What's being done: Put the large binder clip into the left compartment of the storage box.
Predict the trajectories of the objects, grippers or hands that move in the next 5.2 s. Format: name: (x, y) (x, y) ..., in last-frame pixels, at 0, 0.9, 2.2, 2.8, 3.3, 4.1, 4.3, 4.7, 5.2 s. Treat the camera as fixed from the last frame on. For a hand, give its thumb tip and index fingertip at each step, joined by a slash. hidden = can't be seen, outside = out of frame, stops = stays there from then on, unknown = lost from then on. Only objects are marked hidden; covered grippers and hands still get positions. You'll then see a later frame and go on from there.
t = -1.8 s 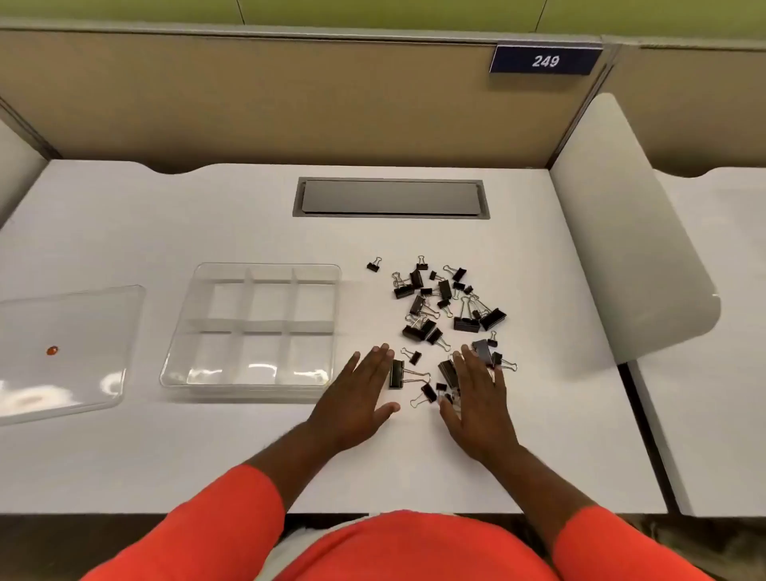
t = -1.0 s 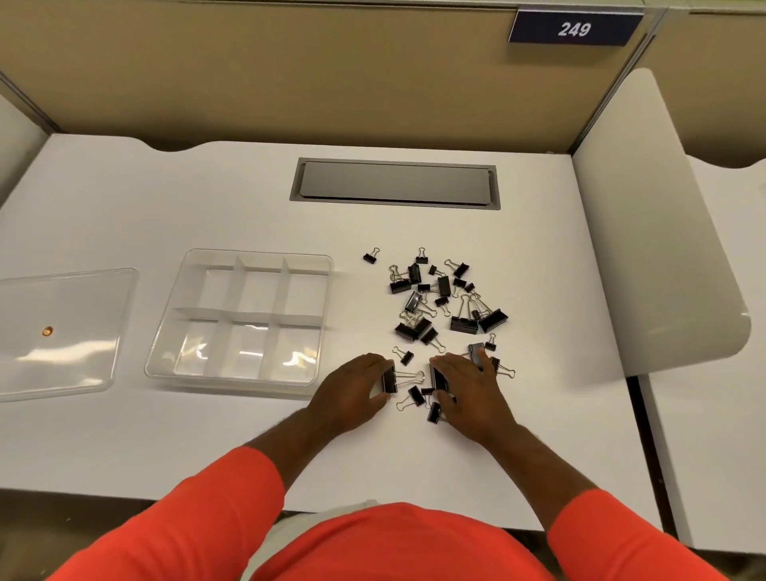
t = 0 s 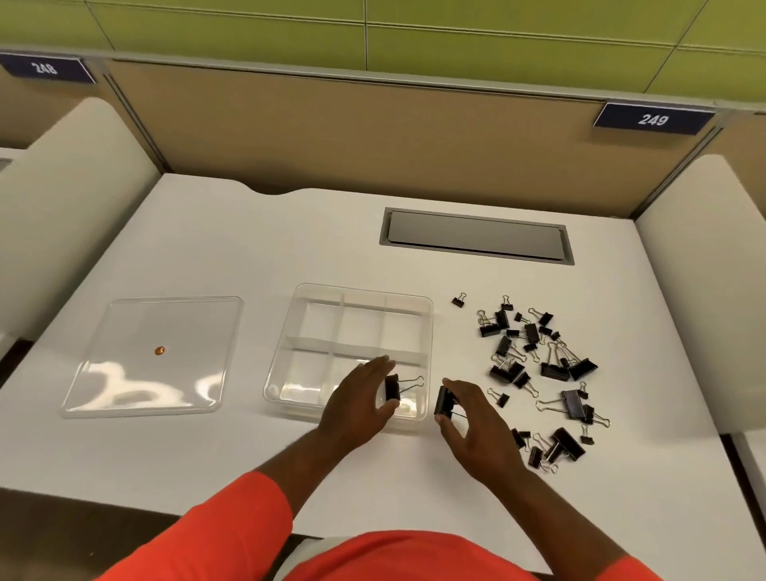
large black binder clip: (445, 403) (392, 369) stops
large black binder clip: (567, 444) (567, 444) (567, 444) (565, 434) (550, 422) (412, 374) (404, 381) stops
large black binder clip: (573, 405) (573, 405) (573, 405) (574, 404) (567, 403) (469, 391) (448, 384) (411, 382) (407, 403)
left hand: (397, 399)/(391, 359) (397, 409)/(386, 352) (601, 473)/(561, 424) (588, 446)/(566, 418) (574, 439)/(550, 399) (429, 393)/(404, 361) (414, 404)/(389, 357) (380, 408)/(358, 353) (394, 409)/(378, 353)
right hand: (439, 418)/(447, 380) (406, 408)/(444, 365) (605, 444)/(608, 404) (586, 425)/(581, 382) (573, 420)/(577, 384) (466, 406)/(479, 374) (441, 399)/(455, 369) (394, 395)/(422, 364) (418, 408)/(457, 371)

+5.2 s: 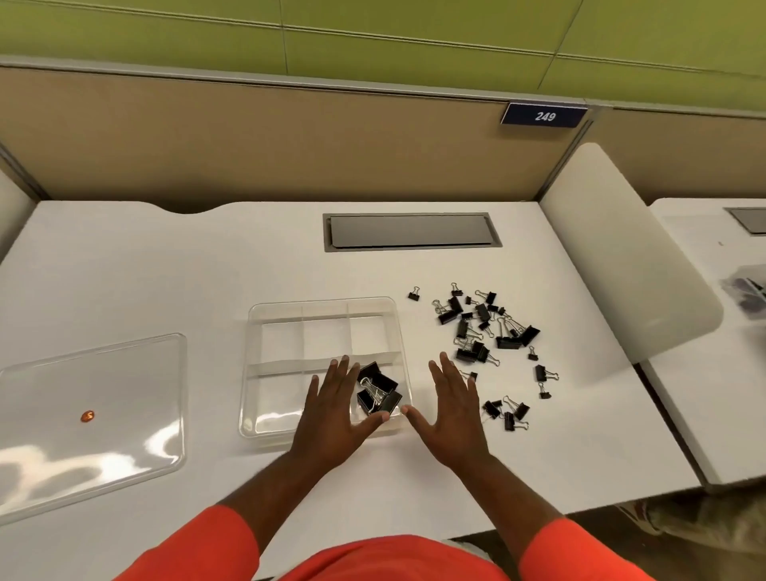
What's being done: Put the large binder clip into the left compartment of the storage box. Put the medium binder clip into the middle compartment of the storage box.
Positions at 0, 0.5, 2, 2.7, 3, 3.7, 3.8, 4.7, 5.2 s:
large black binder clip: (507, 343) (507, 343) (504, 346) (499, 343) (485, 347) (388, 386) (388, 389) hidden hidden
large black binder clip: (527, 335) (527, 335) (526, 332) (530, 332) (512, 341) (444, 375) (433, 377) (391, 371) hidden
left hand: (386, 411)/(355, 361) (448, 394)/(423, 349) (516, 352)/(503, 337) (504, 349)/(498, 337) (490, 365)/(482, 350) (395, 407)/(379, 385) (391, 412)/(373, 385) (385, 412)/(356, 361) (445, 402)/(416, 353)
right hand: (406, 404)/(433, 360) (463, 400)/(486, 364) (525, 341)/(528, 329) (531, 345)/(531, 328) (512, 355)/(515, 336) (440, 389)/(447, 365) (431, 391)/(437, 367) (390, 408)/(419, 358) (454, 406)/(477, 364)

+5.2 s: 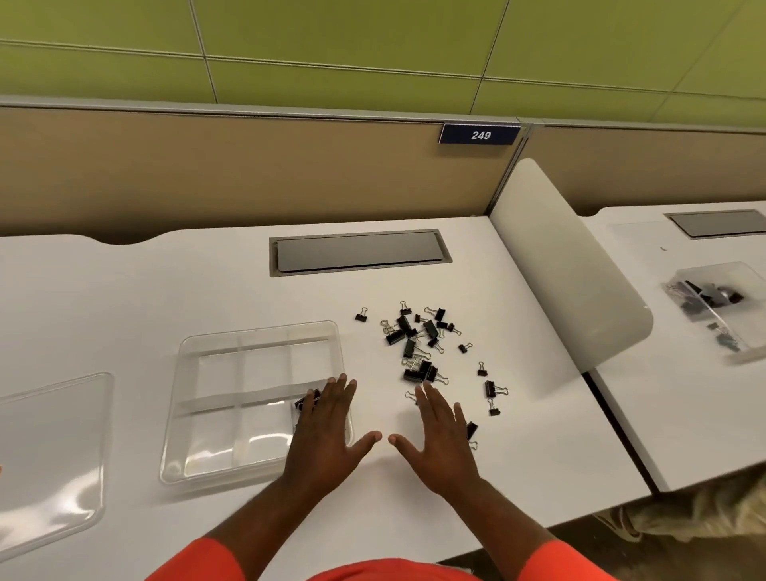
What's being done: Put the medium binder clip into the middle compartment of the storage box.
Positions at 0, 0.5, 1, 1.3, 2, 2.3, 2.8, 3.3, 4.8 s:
black binder clip: (413, 376) (413, 376) (413, 376) (412, 376) (390, 378) (367, 381) (307, 371) stops
black binder clip: (425, 369) (425, 369) (425, 369) (425, 369) (419, 377) (417, 377) (365, 374) (340, 369) (323, 371)
left hand: (379, 431)/(351, 380) (433, 403)/(404, 366) (430, 379)/(405, 369) (423, 376)/(404, 368) (405, 380)/(385, 366) (378, 384)/(359, 370) (312, 375)/(296, 361) (305, 372)/(279, 345) (409, 369)/(391, 333)
right hand: (392, 433)/(419, 386) (437, 412)/(453, 373) (446, 390)/(453, 357) (440, 388)/(444, 357) (421, 383)/(420, 368) (417, 385)/(418, 368) (359, 382)/(362, 364) (329, 372)/(333, 354) (422, 368)/(439, 338)

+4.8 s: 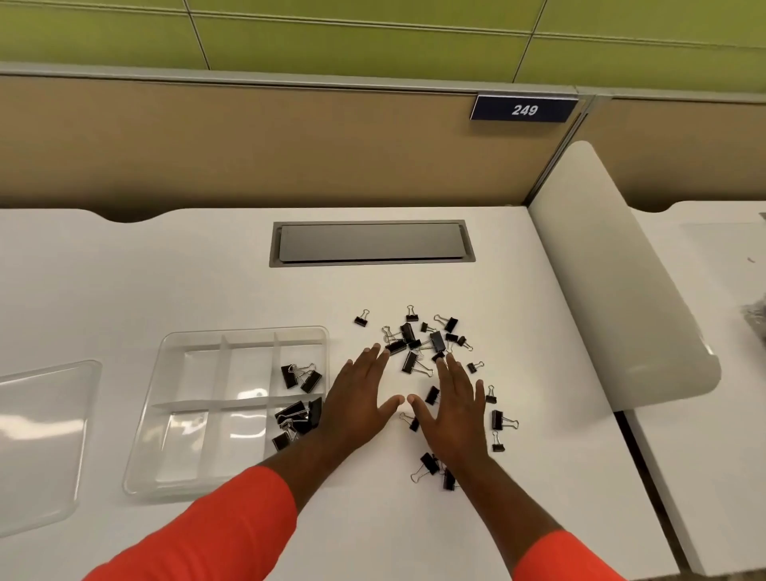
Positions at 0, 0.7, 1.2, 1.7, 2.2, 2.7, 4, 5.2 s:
black binder clip: (407, 333) (407, 333) (400, 364) (400, 371) (390, 373) (318, 367) (305, 348) (305, 348)
black binder clip: (437, 341) (437, 341) (435, 351) (430, 354) (433, 361) (393, 382) (312, 365) (312, 365)
left hand: (400, 395)/(385, 350) (385, 371)/(402, 344) (400, 376)/(399, 352) (404, 381)/(398, 359) (399, 389)/(387, 362) (323, 386)/(307, 360) (284, 400)/(265, 354) (374, 354)/(397, 324)
right hand: (415, 395)/(441, 360) (449, 355)/(447, 327) (439, 359)/(434, 337) (433, 360)/(438, 344) (429, 369)/(437, 350) (382, 395)/(391, 375) (298, 397)/(332, 352) (420, 393)/(420, 358)

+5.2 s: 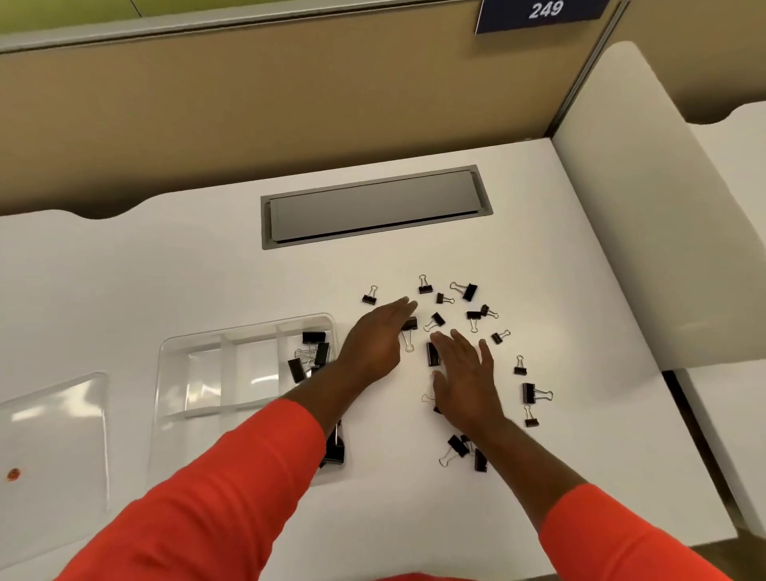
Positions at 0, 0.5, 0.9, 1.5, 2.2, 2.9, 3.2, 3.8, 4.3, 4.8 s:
black binder clip: (409, 325) (409, 328) (400, 337) (391, 339) (299, 365) hidden hidden hidden hidden hidden
black binder clip: (433, 353) (432, 353) (429, 352) (418, 346) (351, 370) (291, 379) hidden hidden hidden hidden
left hand: (388, 338)/(409, 303) (387, 332)/(412, 317) (386, 349)/(401, 326) (399, 357)/(380, 337) (312, 374)/(284, 338) (276, 410)/(255, 358) (302, 441)/(281, 377) (425, 478)/(400, 411) (473, 472)/(443, 439) (466, 461)/(445, 441)
right hand: (442, 374)/(439, 336) (441, 367)/(433, 339) (438, 369)/(432, 340) (425, 362)/(422, 334) (358, 386)/(354, 356) (286, 399)/(298, 347) (313, 435)/(337, 378) (449, 464)/(474, 407) (511, 463)/(504, 430) (507, 458)/(493, 433)

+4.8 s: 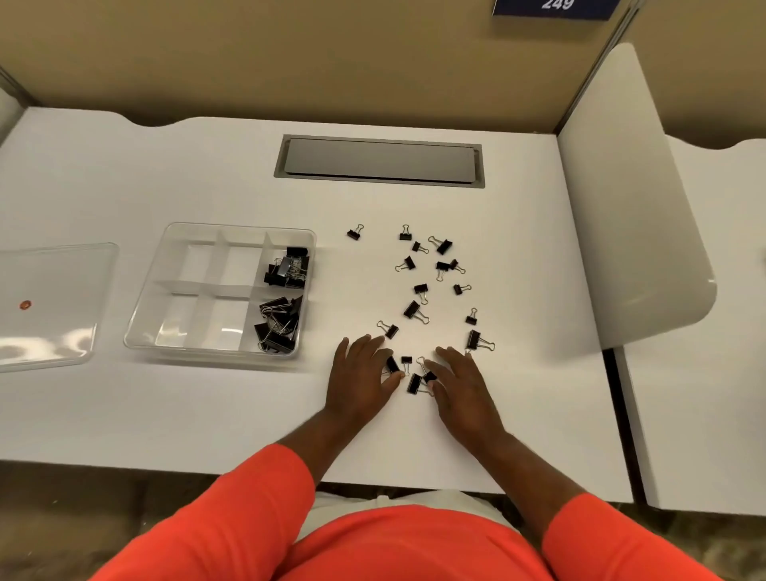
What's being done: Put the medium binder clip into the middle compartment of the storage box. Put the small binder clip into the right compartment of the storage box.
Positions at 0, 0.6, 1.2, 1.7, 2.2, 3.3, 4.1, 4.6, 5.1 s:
medium black binder clip: (391, 364) (350, 367) (241, 325) (221, 332) stops
medium black binder clip: (430, 376) (424, 365) (329, 341) (250, 330) (238, 328) stops
medium black binder clip: (414, 383) (414, 383) (414, 383) (414, 383) (414, 383) (414, 383) (416, 375) (413, 367) (388, 364)
medium black binder clip: (474, 340) (474, 340) (474, 340) (474, 340) (474, 340) (474, 340) (474, 340) (471, 339) (459, 332)
left hand: (399, 374)/(386, 358) (356, 382)/(342, 358) (237, 336)/(224, 318) (200, 338)/(196, 306) (188, 336)/(178, 289) (368, 388)/(360, 332) (420, 385)/(414, 363) (419, 377)/(411, 357) (394, 374)/(385, 353)
right hand: (437, 382)/(430, 361) (425, 371)/(420, 353) (317, 352)/(313, 334) (228, 336)/(222, 316) (210, 332)/(229, 292) (415, 374)/(449, 335) (473, 351)/(481, 330) (481, 345)/(478, 327) (459, 344)/(459, 325)

